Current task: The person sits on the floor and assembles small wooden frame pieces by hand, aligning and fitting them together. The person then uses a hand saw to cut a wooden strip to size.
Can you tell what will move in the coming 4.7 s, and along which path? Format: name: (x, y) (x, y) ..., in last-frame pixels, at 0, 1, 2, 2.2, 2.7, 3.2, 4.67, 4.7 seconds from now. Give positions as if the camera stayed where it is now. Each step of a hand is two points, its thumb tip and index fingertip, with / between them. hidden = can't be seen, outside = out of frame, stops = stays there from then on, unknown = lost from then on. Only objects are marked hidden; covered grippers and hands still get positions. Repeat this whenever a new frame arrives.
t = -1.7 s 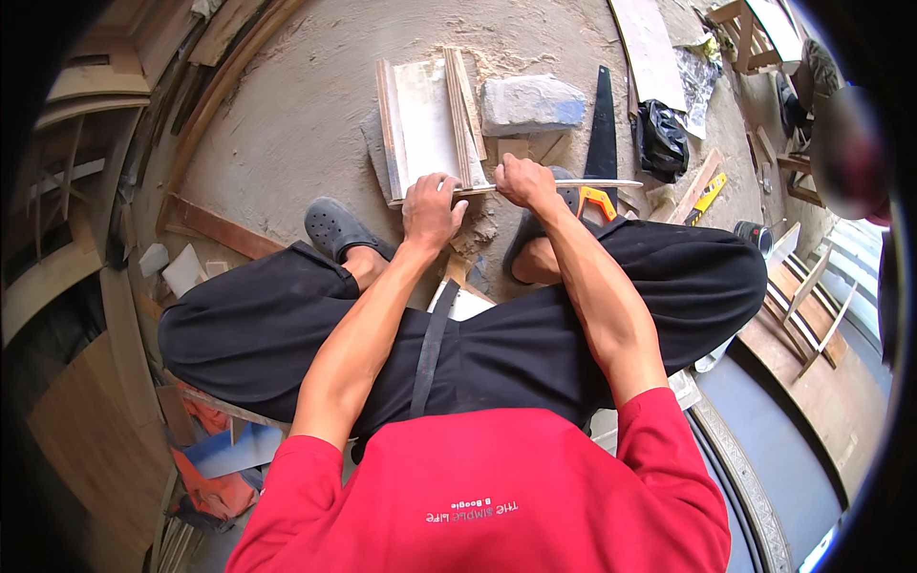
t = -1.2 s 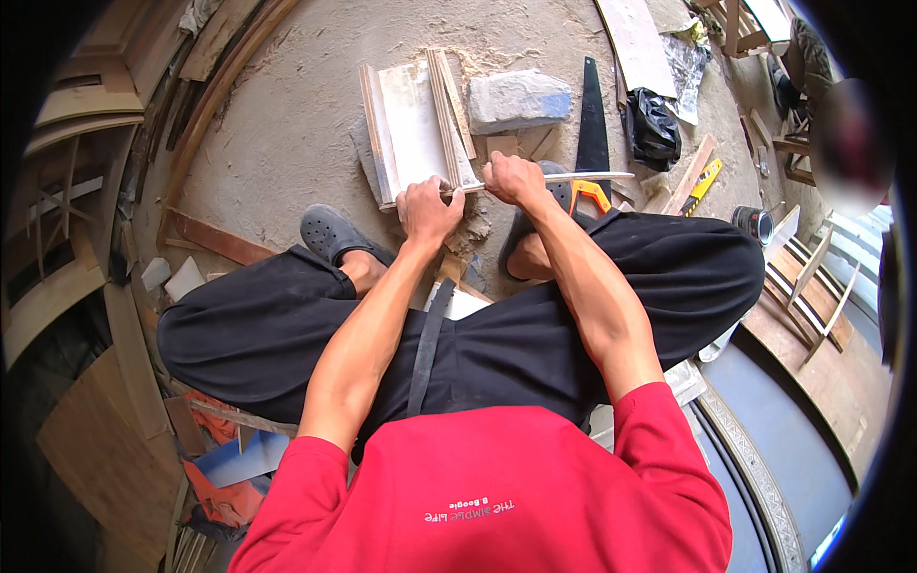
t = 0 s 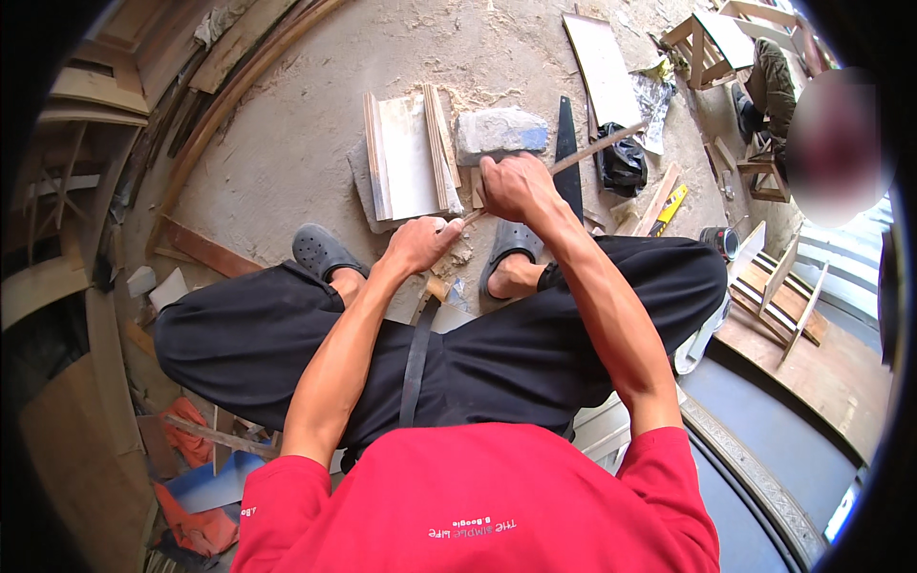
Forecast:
long flat wooden strip: (542, 172) (482, 114) (436, 119) (435, 125) (458, 127) (460, 130) (437, 133) (437, 132)
small thin nail: hidden hidden (449, 186) (440, 177) (431, 176) (427, 178) hidden hidden
left hand: (459, 223)/(440, 244) (436, 194)/(425, 227) (397, 170)/(444, 211) (396, 174)/(447, 213) (412, 178)/(457, 219) (412, 179)/(456, 225) (398, 172)/(452, 216) (397, 171)/(452, 217)
right hand: (487, 178)/(495, 177) (447, 197)/(453, 196) (451, 196)/(455, 192) (450, 186)/(450, 179) (442, 187)/(445, 177) (439, 188)/(443, 179) (499, 143)/(489, 135) (501, 143)/(491, 135)

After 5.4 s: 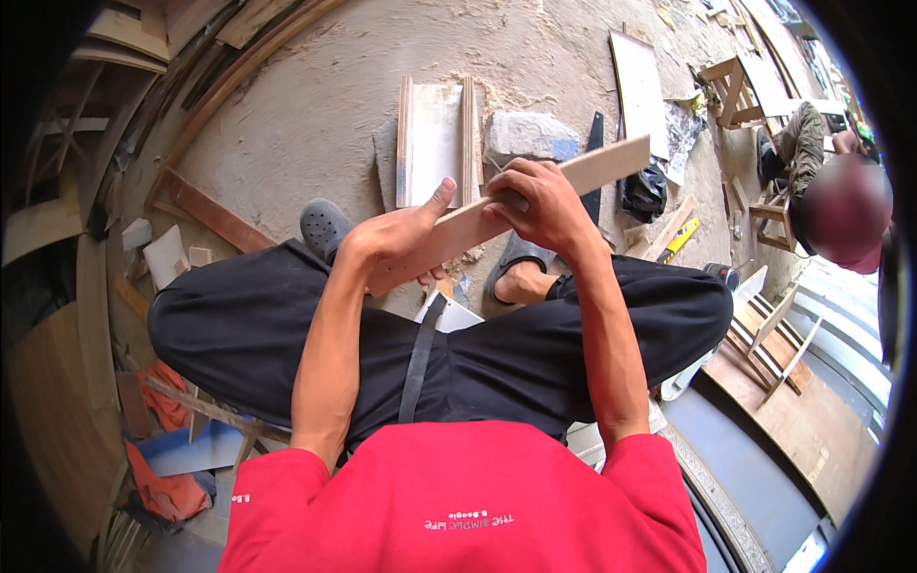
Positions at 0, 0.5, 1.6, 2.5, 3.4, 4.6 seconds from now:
long flat wooden strip: (504, 206) (473, 136) (393, 143) (497, 230) (505, 221) (502, 212)
left hand: (452, 179)/(443, 236) (389, 120)/(370, 111) (344, 108)/(350, 102) (377, 203)/(378, 226) (394, 203)/(391, 216) (397, 214)/(391, 207)
right hand: (492, 209)/(496, 188) (495, 137)/(498, 139) (434, 167)/(437, 163) (512, 224)/(513, 220) (514, 223)/(520, 217) (514, 217)/(520, 214)

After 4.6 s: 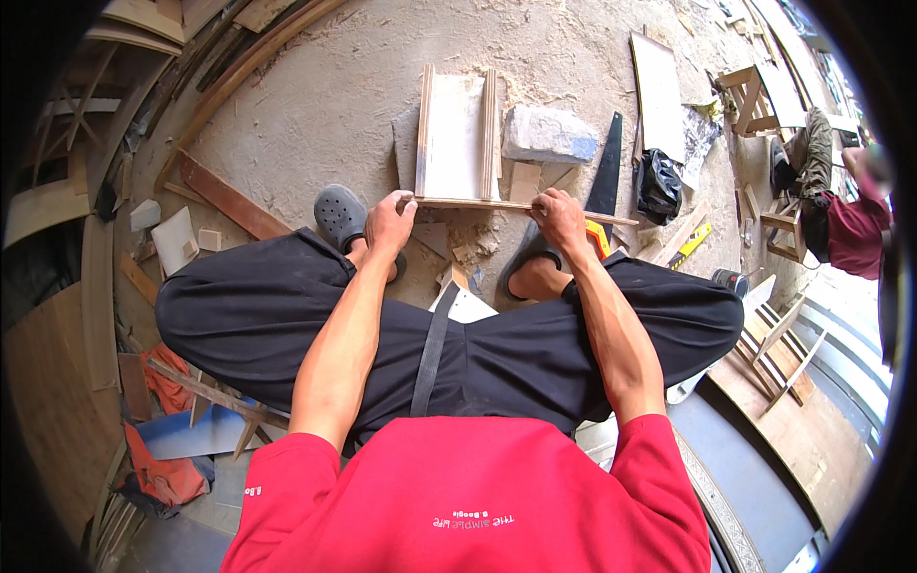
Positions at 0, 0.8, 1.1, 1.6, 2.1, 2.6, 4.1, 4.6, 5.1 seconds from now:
long flat wooden strip: (519, 206) (530, 205) (535, 206) (561, 233) stops
left hand: (413, 203)/(407, 196) (425, 183)/(425, 186) (446, 178)/(447, 179) (474, 184)/(479, 186) (469, 183)/(474, 190) stops
right hand: (530, 212)/(536, 209) (561, 205)/(566, 192) (558, 174)/(551, 165) (498, 195)/(498, 188) (489, 196)/(495, 191) (486, 198)/(490, 193) (485, 198)/(487, 193) (496, 184)/(497, 176) (491, 191)/(492, 184)

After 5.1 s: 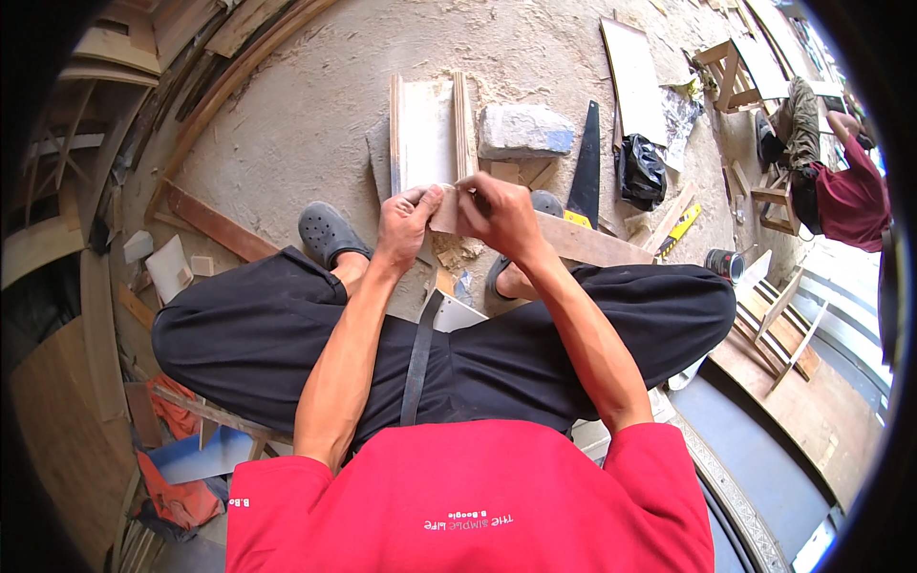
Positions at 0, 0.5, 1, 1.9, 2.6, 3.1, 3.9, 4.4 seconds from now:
long flat wooden strip: (545, 233) (514, 189) (459, 122) (514, 141) (561, 141) (538, 129) (482, 125) (458, 120)
white wooden frame pieces: (430, 136) (430, 136) (430, 136) (430, 136) (426, 136) (424, 146) (437, 148) (413, 150)
small thin nail: (454, 185) (509, 146) (567, 110) hidden hidden hidden hidden hidden
left hand: (439, 191)/(452, 194) (386, 156)/(400, 158) (264, 145)/(286, 139) (334, 116)/(356, 124) (439, 144)/(414, 135) (368, 140)/(374, 157) (424, 147)/(407, 152) (387, 161)/(381, 160)
right hand: (464, 196)/(464, 189) (533, 150)/(523, 137) (532, 139)/(562, 97) (544, 173)/(561, 134) (569, 166)/(598, 142) (541, 155)/(566, 141) (477, 129)/(472, 140) (446, 122)/(446, 134)

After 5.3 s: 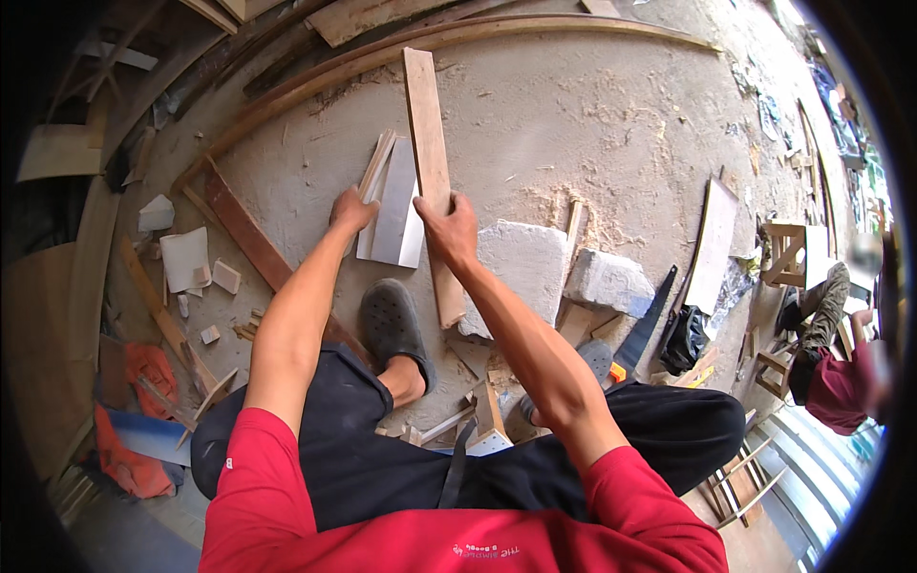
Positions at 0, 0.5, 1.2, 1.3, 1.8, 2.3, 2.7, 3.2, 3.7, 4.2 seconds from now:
long flat wooden strip: (434, 186) (540, 281) (544, 315) (548, 312) (557, 300) (567, 303) (567, 287) (554, 282) (582, 280) (572, 273)
large square concrete block: (516, 275) (516, 275) (516, 275) (516, 275) (516, 275) (536, 292) (528, 290) (518, 281) (526, 286) (526, 286)
left hand: (373, 201)/(359, 194) (406, 194)/(416, 196) (463, 262)/(464, 261) (466, 260)/(468, 261) (478, 253)/(471, 257) (483, 279)/(456, 258) (480, 281)/(441, 276) (467, 268)/(437, 262) (500, 292)/(489, 239) (482, 292)/(425, 251)
right hand: (419, 202)/(445, 199) (547, 307)/(565, 279) (620, 333)/(617, 329) (611, 346)/(610, 340) (540, 340)/(541, 331) (582, 317)/(580, 315) (575, 298)/(568, 295) (549, 290)/(538, 288) (574, 285)/(563, 282) (554, 273)/(539, 273)

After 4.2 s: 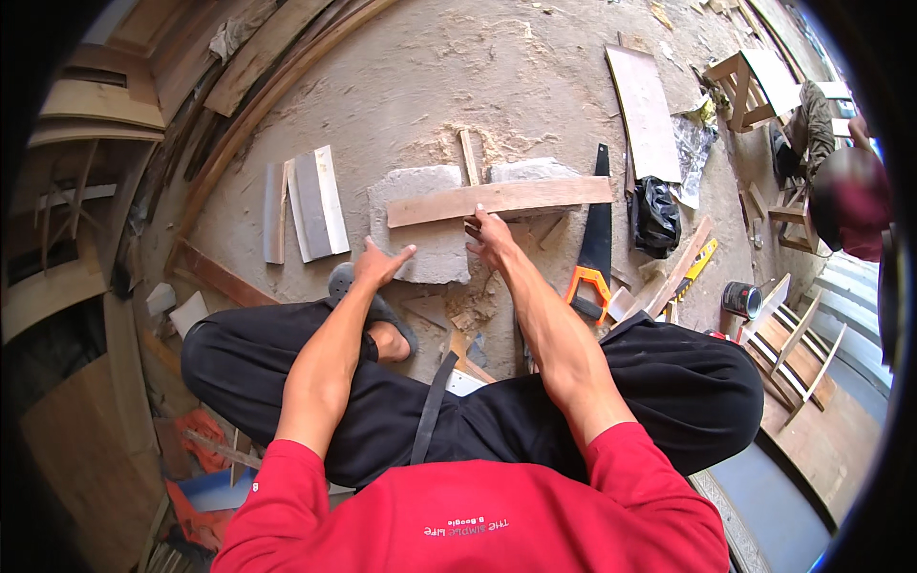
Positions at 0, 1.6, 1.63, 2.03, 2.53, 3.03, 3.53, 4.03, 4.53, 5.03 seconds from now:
long flat wooden strip: (499, 198) (519, 192) (517, 193) (519, 186) (527, 187) (530, 194) stops
hand saw with orange-yellow handle: (596, 238) (628, 255) (627, 256) (659, 265) (675, 249) (482, 259) (483, 253) (499, 235) (485, 226) (459, 237)
left hand: (415, 249)/(360, 235) (435, 236)/(425, 228) (437, 238)/(427, 231) (450, 231)/(442, 216) (464, 220)/(458, 190) (468, 212)/(461, 190) (464, 196)/(446, 180) (458, 196)/(450, 183) (457, 198)/(451, 183) (463, 196)/(441, 167)
right hand: (477, 205)/(471, 212) (570, 277)/(584, 263) (574, 276)/(587, 262) (633, 280)/(645, 275) (665, 267)/(663, 275) (534, 258)/(532, 274) (498, 281)/(502, 288) (483, 305)/(488, 302) (490, 301)/(495, 298) (492, 306)/(497, 310)

